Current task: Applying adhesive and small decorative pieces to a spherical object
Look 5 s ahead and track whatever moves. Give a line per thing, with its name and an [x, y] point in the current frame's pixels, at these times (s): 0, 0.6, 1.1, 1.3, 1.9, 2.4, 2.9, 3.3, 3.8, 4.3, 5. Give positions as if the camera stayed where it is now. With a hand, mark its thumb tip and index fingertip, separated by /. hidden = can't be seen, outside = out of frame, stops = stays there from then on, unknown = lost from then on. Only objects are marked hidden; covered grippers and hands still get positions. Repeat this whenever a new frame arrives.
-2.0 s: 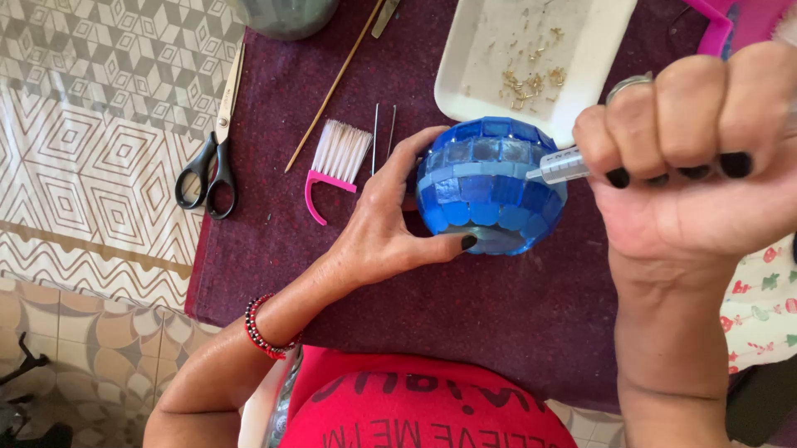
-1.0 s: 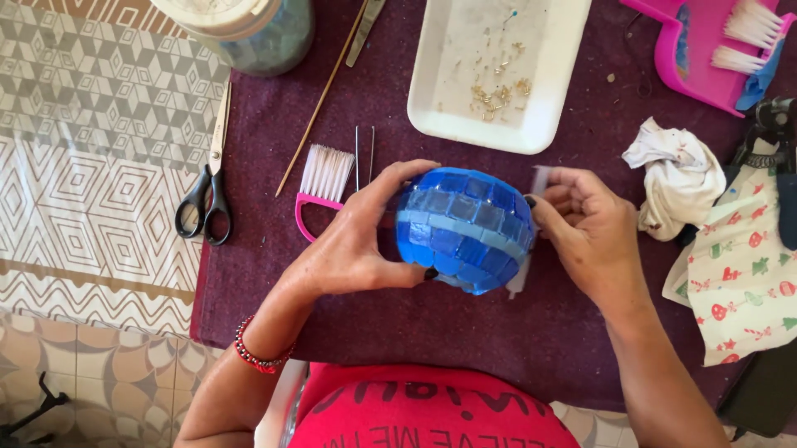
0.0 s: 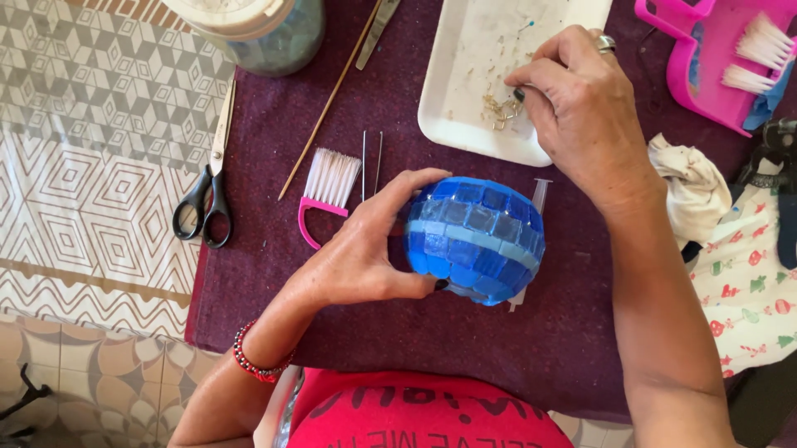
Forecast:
right hand: [524, 81]/[512, 80] [538, 96]/[510, 95] [492, 102]/[494, 109] [500, 94]/[501, 104] [503, 106]/[503, 104] [502, 89]/[518, 106] [527, 214]/[520, 203] [518, 231]/[505, 220] [524, 250]/[511, 234] [537, 251]/[520, 231] [516, 273]/[509, 245]

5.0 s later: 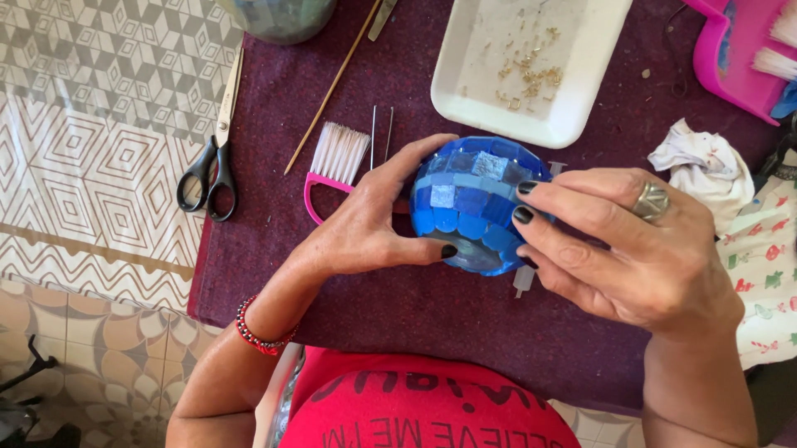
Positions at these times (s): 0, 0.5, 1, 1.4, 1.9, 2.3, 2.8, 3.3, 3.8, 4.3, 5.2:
right hand: [529, 250]/[522, 222] [536, 247]/[524, 220] [541, 217]/[533, 206] [534, 223]/[529, 208] [531, 244]/[529, 224] [534, 245]/[526, 223] [541, 245]/[530, 225] [536, 236]/[528, 214] [548, 249]/[531, 221] [545, 244]/[532, 221] [525, 279]/[575, 221]

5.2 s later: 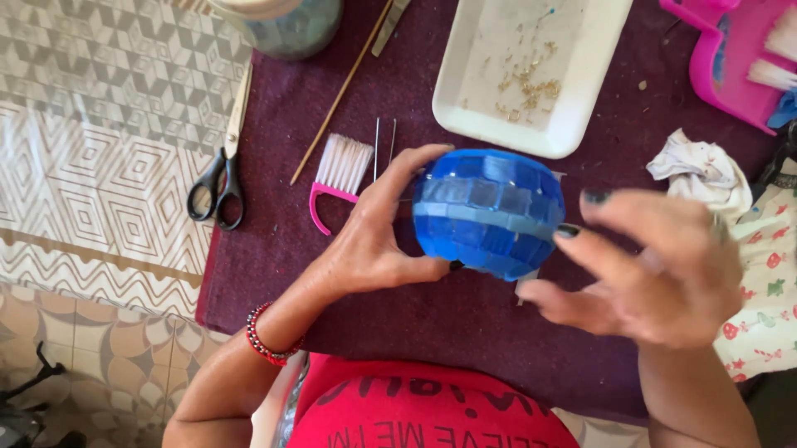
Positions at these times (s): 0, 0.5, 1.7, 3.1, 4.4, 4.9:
blue mosaic glass sphere: [488, 214] [469, 181] [462, 180] [476, 199] stops
clear plastic syringe: [526, 284] [526, 284] [526, 284] hidden [608, 153] [606, 156]
left hand: [443, 262]/[447, 151] [441, 234]/[411, 137] [441, 239]/[400, 137] [443, 237]/[436, 141] stops
right hand: [525, 286]/[572, 230] [494, 243]/[513, 211] [487, 234]/[581, 223] unknown

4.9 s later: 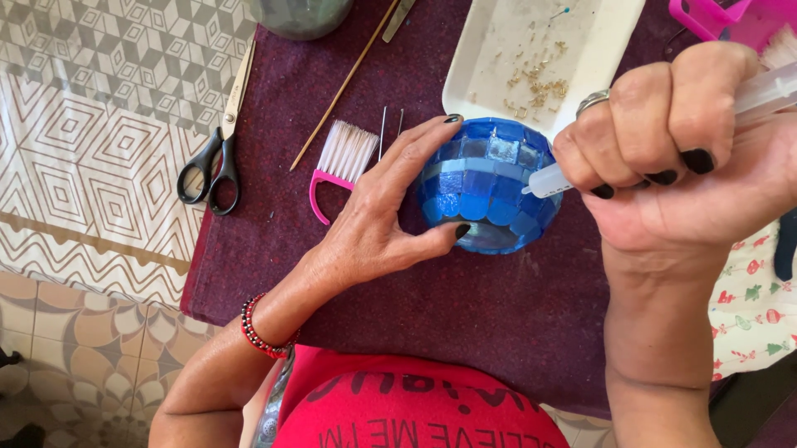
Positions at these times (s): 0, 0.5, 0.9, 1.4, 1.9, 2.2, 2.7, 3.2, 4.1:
clear plastic syringe: [660, 137] [660, 135] [664, 135] [730, 175] [555, 209] [564, 171] stops
left hand: [459, 225]/[457, 127] [459, 226]/[458, 127] [459, 226]/[458, 127] [449, 229]/[456, 128] [446, 233]/[453, 132] stops
right hand: [735, 98]/[712, 157] [744, 98]/[715, 160] [742, 110]/[716, 167] [794, 131]/[753, 89] [567, 187]/[594, 154] [635, 100]/[627, 92] [580, 81]/[584, 72] [590, 85]/[564, 84] [562, 80]/[570, 81]

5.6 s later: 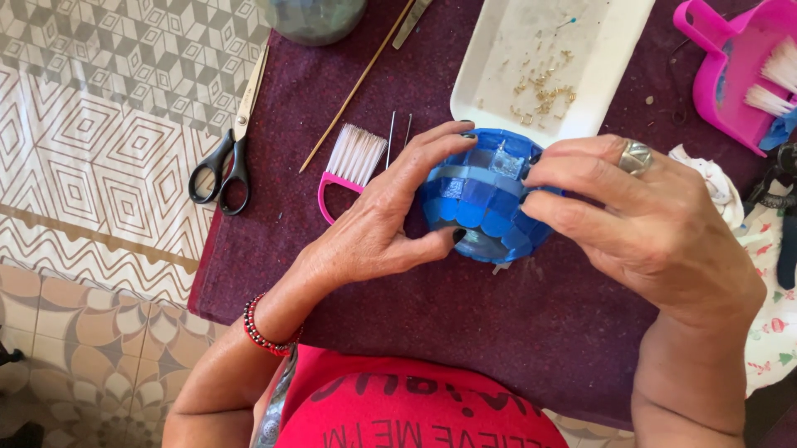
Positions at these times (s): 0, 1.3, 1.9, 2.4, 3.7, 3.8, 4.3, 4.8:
blue mosaic glass sphere: [489, 195] [491, 193] [494, 197] [494, 196] [510, 197] [510, 195] [499, 191] [502, 185]
left hand: [448, 232]/[474, 142] [446, 231]/[473, 143] [447, 233]/[476, 148] [447, 233]/[476, 148] [475, 255]/[463, 134] [475, 250]/[461, 134] [460, 239]/[462, 133] [473, 233]/[449, 122]
right hand: [556, 200]/[533, 204] [546, 259]/[535, 210] [545, 243]/[529, 214] [563, 254]/[540, 222] [516, 258]/[601, 128] [519, 258]/[600, 133] [510, 253]/[575, 135] [512, 242]/[597, 108]

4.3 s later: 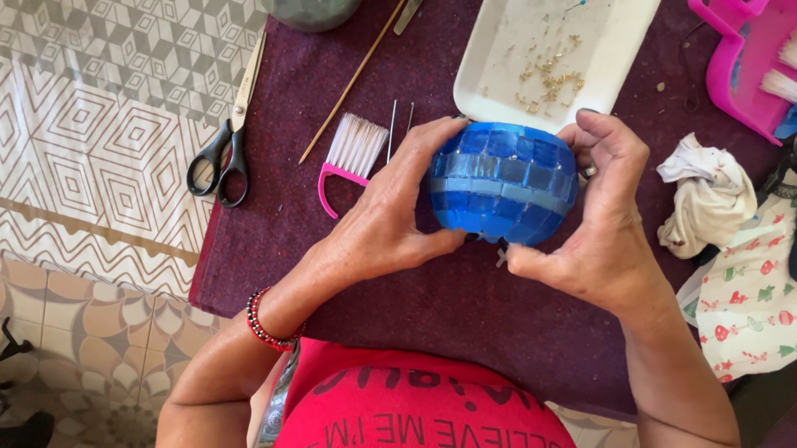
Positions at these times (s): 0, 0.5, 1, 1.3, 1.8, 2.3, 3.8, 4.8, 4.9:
blue mosaic glass sphere: [503, 183] [507, 177] [505, 183] [503, 181] [510, 185] [514, 173] [487, 180] stops
left hand: [463, 233]/[465, 124] [477, 226]/[452, 112] [476, 233]/[459, 123] [472, 232]/[459, 127] [484, 232]/[459, 130] [489, 241]/[456, 123] [481, 233]/[429, 119] [483, 230]/[453, 127] [481, 229]/[453, 125]
right hand: [514, 247]/[583, 125] [517, 236]/[607, 96] [519, 246]/[592, 100] [520, 247]/[581, 101] [511, 240]/[585, 108] [519, 227]/[569, 113] [504, 244]/[537, 124] [503, 251]/[546, 139] [500, 249]/[546, 139]

